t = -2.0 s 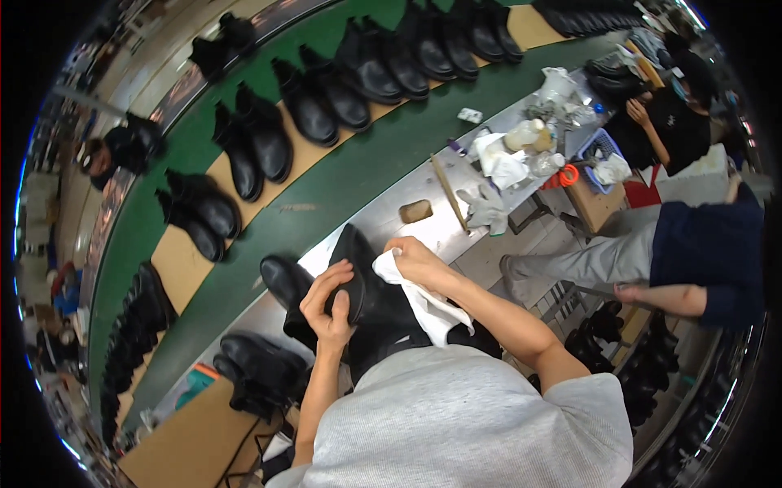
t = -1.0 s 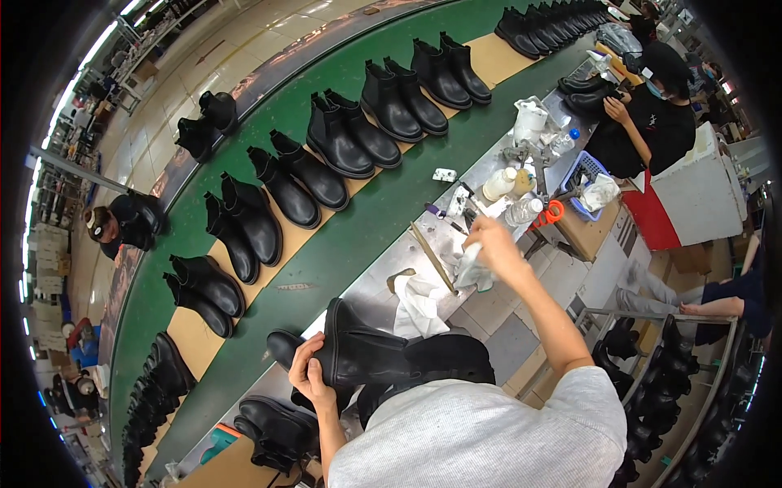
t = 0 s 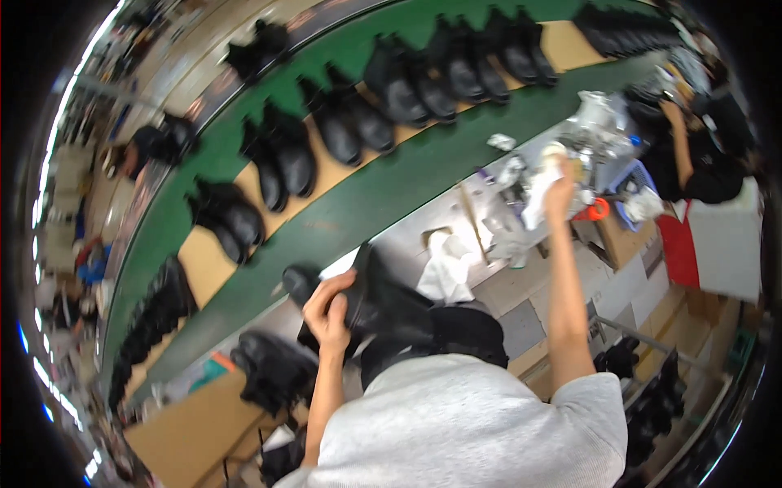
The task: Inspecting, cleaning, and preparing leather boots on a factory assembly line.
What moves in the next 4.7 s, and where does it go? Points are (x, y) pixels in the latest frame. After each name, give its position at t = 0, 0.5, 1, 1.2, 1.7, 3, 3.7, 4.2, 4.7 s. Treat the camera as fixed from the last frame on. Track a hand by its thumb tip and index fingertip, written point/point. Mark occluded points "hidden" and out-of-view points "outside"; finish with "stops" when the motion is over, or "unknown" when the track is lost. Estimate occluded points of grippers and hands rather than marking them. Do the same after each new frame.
black leather ankle boot: (385, 303) (356, 309) (353, 309) (348, 303) (364, 309) (324, 219) (347, 213) (359, 278) (355, 266)
black leather ankle boot: (302, 290) (302, 290) (302, 290) (302, 290) (302, 290) (302, 290) (269, 296) (263, 288) (284, 319)
white cleaning cloth: (540, 193) (430, 311) (432, 307) (430, 318) (425, 293) (493, 195) stops
left hand: (343, 298)/(348, 283) (348, 299)/(354, 283) (359, 299)/(362, 285) (360, 299)/(363, 285) (353, 302)/(358, 285) (322, 370)/(317, 348) (216, 260)/(230, 267) (210, 262)/(224, 266) (252, 329)/(262, 334)
right hand: (555, 181)/(555, 160) (405, 311)/(393, 294) (395, 307)/(391, 295) (396, 305)/(395, 296) (397, 289)/(386, 290) (352, 267)/(366, 200) (386, 221)/(390, 189) (416, 290)/(389, 265) (484, 212)/(487, 205)

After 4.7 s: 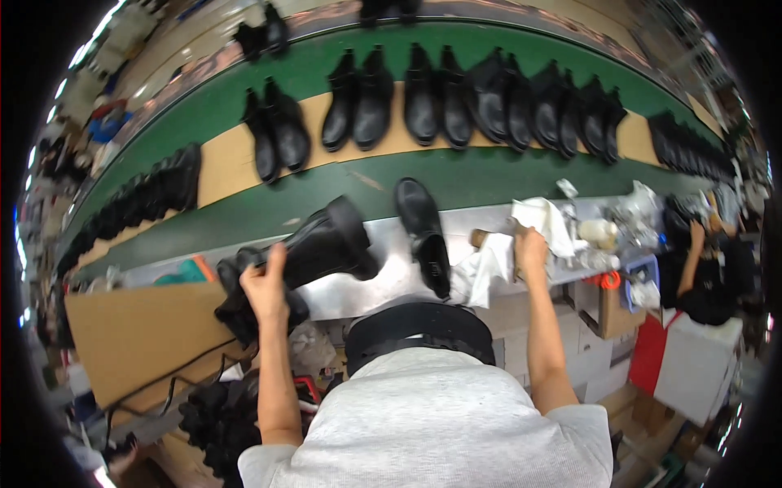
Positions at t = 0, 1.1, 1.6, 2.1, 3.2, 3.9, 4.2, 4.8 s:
black leather ankle boot: (423, 234) (423, 234) (423, 234) (423, 234) (446, 233) (442, 229) (386, 240) (370, 242)
black leather ankle boot: (320, 248) (328, 261) (335, 253) (329, 247) (332, 271) (319, 260) (344, 259) (331, 251)
thin wooden stick tool: (518, 250) (341, 256) (349, 244) (471, 188) (522, 216) stops
left hand: (276, 244)/(282, 255) (312, 292)/(327, 266) (318, 280)/(333, 259) (305, 272)/(322, 255) (323, 242)/(298, 226) (299, 227)/(324, 197) (356, 237)/(329, 214) (335, 275)/(328, 270)
right hand: (523, 240)/(528, 236) (351, 260)/(359, 263) (358, 247)/(369, 263) (475, 204)/(467, 205) (426, 201)/(439, 177) (445, 173)/(407, 176) (382, 224)/(408, 199) (402, 229)/(405, 254)

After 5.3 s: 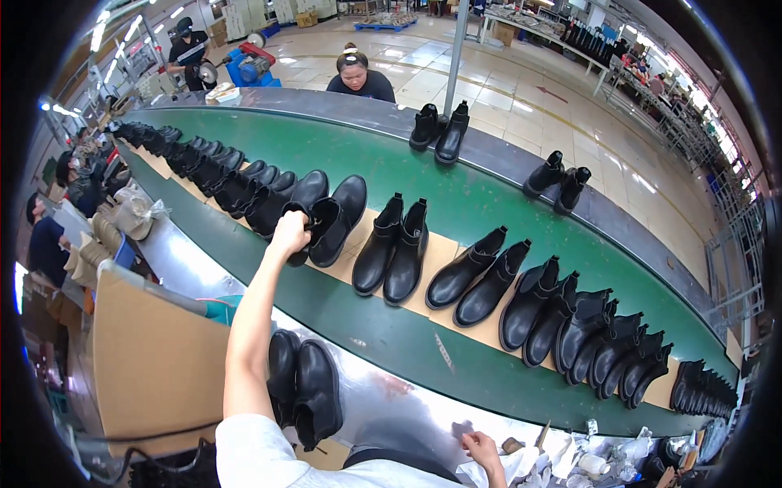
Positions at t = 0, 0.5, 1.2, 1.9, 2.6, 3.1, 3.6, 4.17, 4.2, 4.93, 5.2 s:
black leather ankle boot: (303, 205) (312, 218) stops
black leather ankle boot: (406, 254) (409, 255) (406, 380) (445, 423) (439, 364) (421, 410) (417, 408) (456, 412) (460, 406) (433, 399) (419, 405)
black leather ankle boot: (376, 246) (379, 231) (448, 394) (469, 388) (461, 410) (495, 424) (500, 430) (499, 425) (502, 422) (478, 420) (464, 426)
white cleaning cloth: (507, 467) (509, 463) outside stops
left hand: (306, 236)/(305, 232) (416, 224)/(406, 221) (417, 424)/(419, 420) (385, 397)/(414, 403) (439, 408)/(455, 402) (451, 419)/(448, 401) (420, 394)/(436, 396) (438, 397)/(432, 374) (438, 395)/(435, 377) (407, 405)/(415, 392) (429, 398)/(411, 382)
right hand: (463, 438)/(464, 442) (475, 465)/(481, 465) (498, 411)/(498, 397) (478, 416)/(454, 416) (515, 417)/(498, 402) (517, 407)/(487, 398) (518, 405)/(494, 403) (518, 402)/(496, 397) (519, 402)/(497, 395) (493, 414)/(471, 412) (459, 413)/(478, 400)

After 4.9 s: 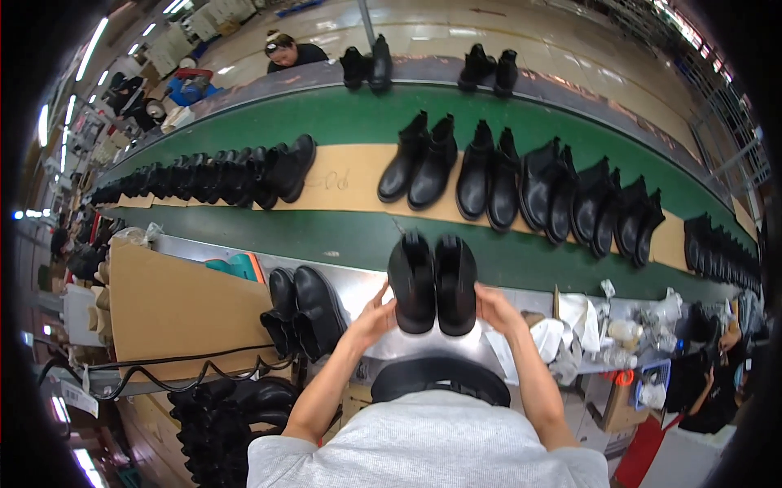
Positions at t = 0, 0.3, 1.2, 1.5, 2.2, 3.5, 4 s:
black leather ankle boot: (413, 283) (411, 303) (406, 313) (404, 322) (412, 332) (403, 324) (400, 323)
black leather ankle boot: (456, 284) (454, 304) (482, 311) (485, 305) (472, 332) stops
left hand: (388, 294)/(397, 284) (415, 289)/(399, 286) (406, 281)/(431, 272) (413, 293)/(427, 279) (423, 307)/(437, 293) (406, 294)/(415, 282) (405, 290)/(409, 276)
right hand: (476, 281)/(457, 289) (448, 296)/(469, 284) (480, 286)/(452, 281) (481, 280)/(478, 265) (429, 276)/(431, 247) (453, 244)/(439, 241) (433, 275)/(427, 268)

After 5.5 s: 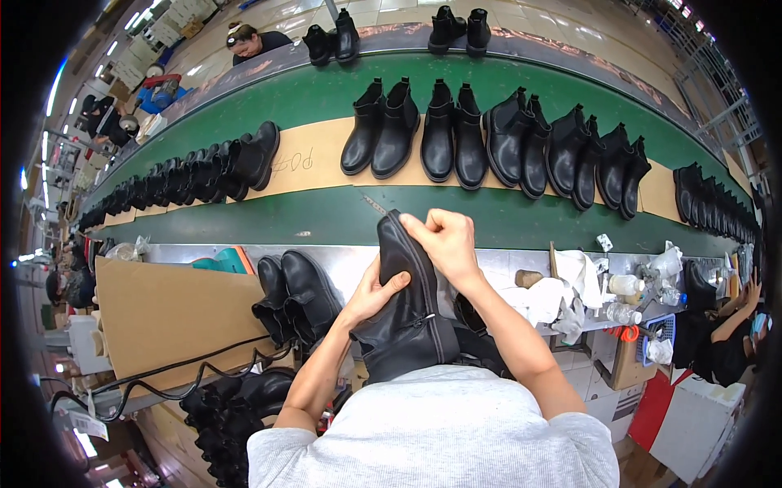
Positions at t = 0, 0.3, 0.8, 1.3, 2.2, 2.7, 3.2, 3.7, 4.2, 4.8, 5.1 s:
black leather ankle boot: (406, 299) (400, 289) (414, 279) (430, 278) (432, 291) (402, 305) (403, 303) (410, 298) (430, 302) (465, 319) (516, 327)
white cleaning cloth: (535, 301) (535, 301) (535, 301) (535, 301) (535, 301) (529, 313) (521, 312) (539, 325) (535, 326) (631, 383) (624, 376)
left hand: (409, 276)/(402, 249) (401, 262)/(407, 246) (418, 260)/(414, 230) (437, 271)/(433, 232) (448, 263)/(432, 218) (410, 237)/(389, 219) (420, 237)/(398, 221) (411, 225)/(408, 219) (448, 238)/(441, 227) (496, 268)/(488, 245) (538, 270)/(523, 251)
right hand: (412, 222)/(436, 240) (443, 205)/(438, 195) (439, 253)/(437, 224) (455, 233)/(449, 205) (523, 304)/(528, 291) (548, 307)/(562, 311) (553, 299)/(558, 297) (547, 335)/(552, 312) (561, 318)/(557, 312) (636, 399)/(643, 392) (659, 358)/(659, 351)

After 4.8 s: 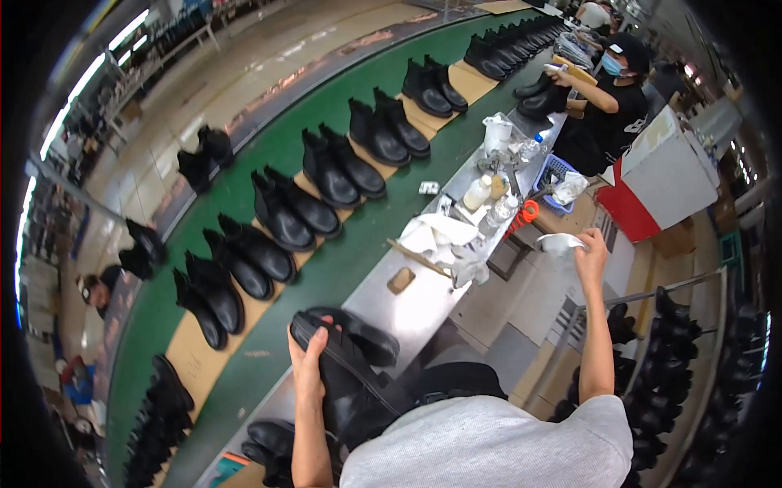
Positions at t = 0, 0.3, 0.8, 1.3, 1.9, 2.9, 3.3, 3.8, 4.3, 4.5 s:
black leather ankle boot: (348, 381) (392, 344) (422, 326) (418, 311) (408, 338) (388, 375) (373, 377) (345, 398) (333, 407) (330, 404)
white cleaning cloth: (560, 244) (556, 239) (538, 191) (538, 182) (439, 285) (437, 332) (414, 291) (437, 258) (432, 258) (422, 260)
left hand: (322, 332)/(311, 319) (354, 297)/(338, 292) (386, 273)/(357, 285) (349, 257)/(379, 262) (336, 295)/(345, 291) (323, 336)/(331, 327) (295, 352)/(333, 334) (266, 386)/(290, 359) (255, 379)/(286, 368) (256, 373)/(287, 364)
right hand: (578, 247)/(577, 236) (565, 195)/(559, 191) (527, 167)/(524, 161) (530, 156)/(527, 153) (381, 288)/(371, 287) (386, 331)/(358, 322) (361, 278)/(346, 275) (412, 236)/(405, 233) (402, 241)/(397, 228) (384, 279)/(367, 260)

